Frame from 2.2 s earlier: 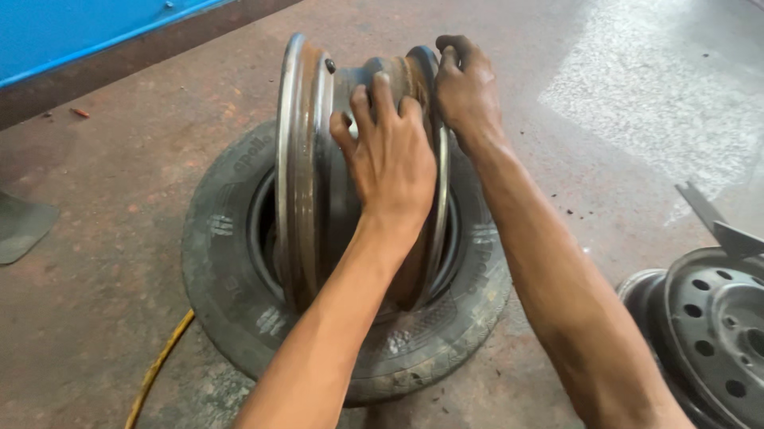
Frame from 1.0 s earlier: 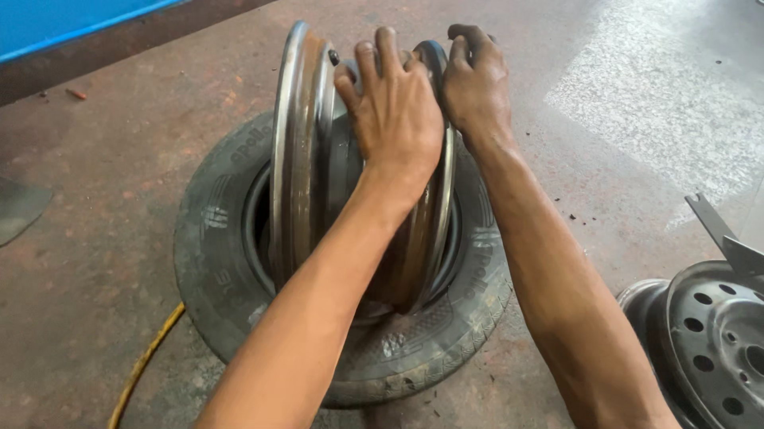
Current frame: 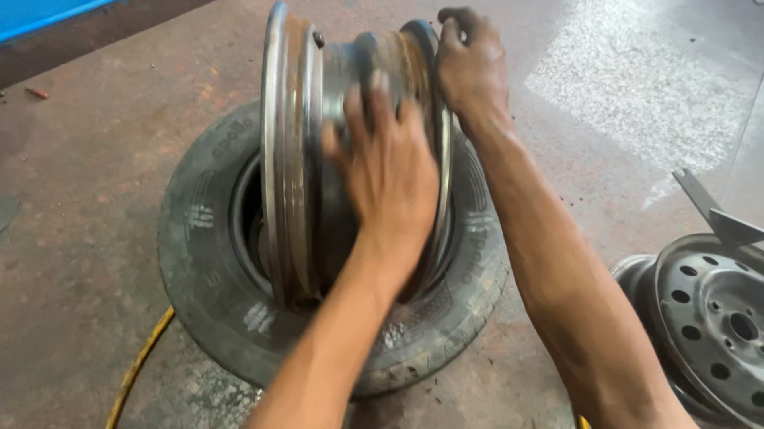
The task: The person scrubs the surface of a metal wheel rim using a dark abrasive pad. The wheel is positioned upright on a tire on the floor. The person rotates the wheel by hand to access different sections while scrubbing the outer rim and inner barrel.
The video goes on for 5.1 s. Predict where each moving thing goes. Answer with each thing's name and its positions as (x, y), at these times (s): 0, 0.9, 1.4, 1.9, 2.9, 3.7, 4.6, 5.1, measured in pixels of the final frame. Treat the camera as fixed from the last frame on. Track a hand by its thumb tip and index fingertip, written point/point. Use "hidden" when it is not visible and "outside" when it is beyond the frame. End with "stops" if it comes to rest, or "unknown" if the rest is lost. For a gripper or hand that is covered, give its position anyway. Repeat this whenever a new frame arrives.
rusty steel wheel rim: (356, 161) (359, 148) (359, 148) (366, 133) (363, 157) (360, 149) (360, 142) (358, 141)
dark abrasive pad: hidden (404, 225) (468, 177) (511, 77) (413, 108) (422, 121) (416, 99) (413, 88)
left hand: (410, 139)/(409, 126) (400, 216)/(400, 203) (377, 193)/(319, 168) (299, 123)/(296, 153) (399, 86)/(399, 49) (386, 82)/(375, 51) (385, 80)/(368, 50) (385, 76)/(368, 46)
right hand: (453, 24)/(447, 19) (470, 182)/(450, 166) (491, 188)/(473, 171) (478, 111)/(503, 96) (415, 127)/(424, 105) (423, 133)/(424, 110) (427, 80)/(426, 64) (415, 105)/(423, 95)

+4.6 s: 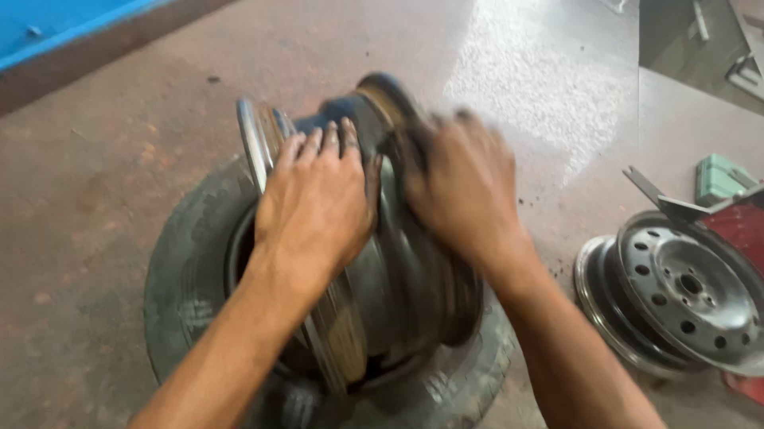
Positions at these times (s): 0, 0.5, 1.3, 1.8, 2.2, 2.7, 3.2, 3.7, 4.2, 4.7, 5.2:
rusty steel wheel rim: (361, 232) (357, 233) (358, 241) (363, 239) (368, 242) (366, 241) (366, 241) (362, 239) (363, 245) (368, 244) (371, 251)
dark abrasive pad: (415, 180) (406, 166) (408, 165) (439, 264) (442, 259) (432, 234) (420, 202) (405, 172) (435, 253) (429, 224) (533, 214)
left hand: (376, 163)/(342, 126) (376, 159)/(342, 122) (380, 164)/(344, 126) (380, 159)/(345, 124) (382, 161)/(344, 126) (382, 161)/(343, 127) (380, 161)/(344, 124) (377, 164)/(343, 125) (379, 165)/(343, 125) (386, 172)/(350, 129) (411, 243)/(409, 197)
right hand: (419, 157)/(410, 136) (415, 186)/(415, 170) (423, 186)/(421, 176) (445, 276)/(446, 245) (453, 280)/(456, 246) (446, 268)/(448, 223) (433, 231)/(432, 193) (417, 188)/(411, 160) (439, 278)/(441, 236) (444, 270)/(451, 237) (548, 197)/(529, 178)

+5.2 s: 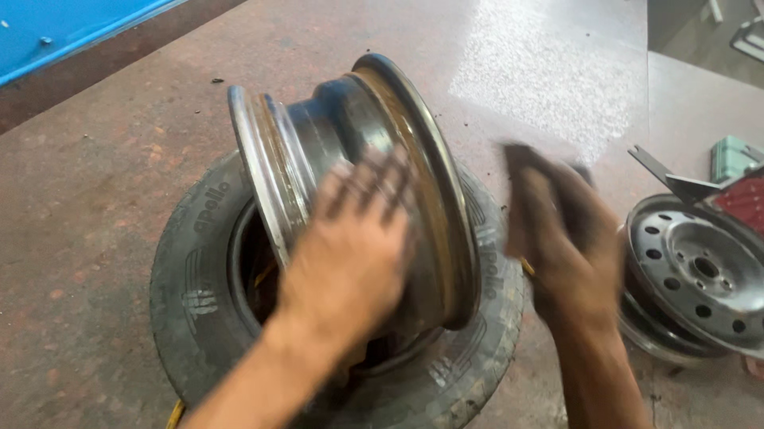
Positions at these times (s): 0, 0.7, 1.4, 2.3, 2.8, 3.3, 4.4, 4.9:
dark abrasive pad: (517, 197) (470, 295) (455, 280) (415, 234) (399, 241) (396, 224) (392, 200) (382, 181)
left hand: (398, 228)/(396, 183) (442, 288)/(446, 248) (452, 352)/(463, 306) (414, 233)/(408, 212) (418, 229)/(417, 235) (409, 218)/(412, 223) (408, 198)/(391, 181) (404, 195)/(390, 201)
right hand: (530, 177)/(514, 162) (504, 258)/(460, 252) (450, 314)/(444, 281) (417, 273)/(428, 222) (428, 288)/(421, 233) (425, 271)/(426, 221) (413, 250)/(408, 206) (423, 247)/(413, 210)

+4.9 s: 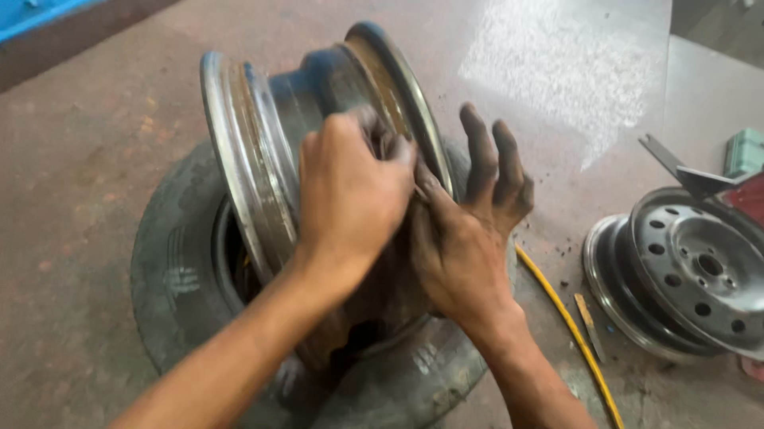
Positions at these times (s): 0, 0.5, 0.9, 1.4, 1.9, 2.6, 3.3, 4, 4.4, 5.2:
dark abrasive pad: (384, 145) (409, 203) (410, 215) (398, 208) (390, 162) (379, 132) (396, 191) (399, 226) (396, 194) (360, 112)
left hand: (407, 161)/(392, 168) (421, 178)/(411, 188) (419, 211)/(421, 223) (414, 178)/(409, 186) (405, 166)/(390, 172) (395, 135)/(381, 137) (411, 167)/(387, 157) (412, 196)/(408, 199) (403, 190)/(391, 193) (386, 135)/(351, 125)
right hand: (426, 218)/(417, 179) (427, 235)/(411, 206) (431, 256)/(415, 232) (425, 250)/(418, 212) (417, 218)/(410, 182) (397, 182)/(395, 144) (417, 217)/(408, 179) (424, 240)/(409, 207) (421, 243)/(404, 206) (405, 195)/(393, 162)

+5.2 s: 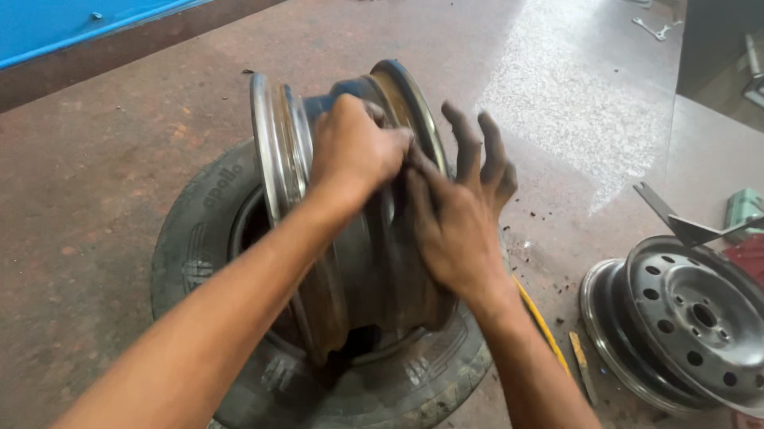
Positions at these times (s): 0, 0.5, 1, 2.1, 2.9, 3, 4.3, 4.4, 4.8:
rusty steel wheel rim: (356, 214) (356, 214) (356, 214) (356, 214) (360, 174) (359, 184) (351, 192) stops
dark abrasive pad: (387, 123) (405, 199) (404, 189) hidden (446, 266) (451, 280) (389, 134) (396, 168) (393, 167)
left hand: (408, 146)/(376, 134) (421, 174)/(389, 160) (420, 177)/(399, 179) (411, 114)/(380, 104) (382, 270)/(357, 246) (335, 281)/(293, 263) (415, 133)/(406, 156) (419, 148)/(409, 165) (415, 132)/(400, 145)
right hand: (420, 200)/(413, 169) (423, 223)/(417, 194) (429, 249)/(426, 213) (411, 175)/(412, 157) (442, 278)/(436, 242) (451, 289)/(440, 259) (428, 189)/(419, 149) (430, 194)/(422, 154) (425, 201)/(415, 155)

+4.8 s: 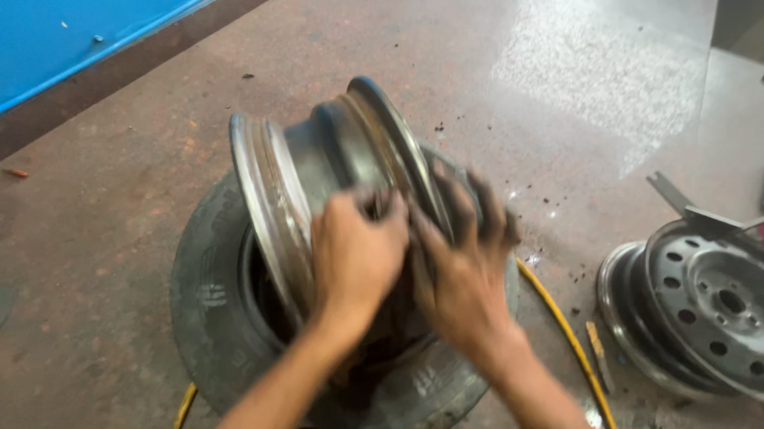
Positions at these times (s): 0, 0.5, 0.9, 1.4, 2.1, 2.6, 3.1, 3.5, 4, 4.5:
dark abrasive pad: (377, 206) (360, 170) (364, 188) (364, 174) (367, 169) (381, 190) (372, 163) (381, 200) (383, 196) (396, 247)
left hand: (395, 173)/(384, 182) (389, 175)/(364, 179) (384, 168)/(359, 171) (390, 173)/(371, 181) (386, 151)/(359, 154) (400, 188)/(367, 187) (394, 164)/(377, 177) (400, 192)/(374, 191) (404, 198)/(371, 193) (406, 236)/(404, 238)
right hand: (411, 237)/(398, 194) (396, 211)/(387, 167) (400, 224)/(390, 183) (394, 203)/(386, 167) (398, 211)/(390, 172) (403, 217)/(395, 183) (408, 219)/(403, 185) (412, 239)/(406, 201) (413, 239)/(400, 201) (422, 274)/(409, 238)

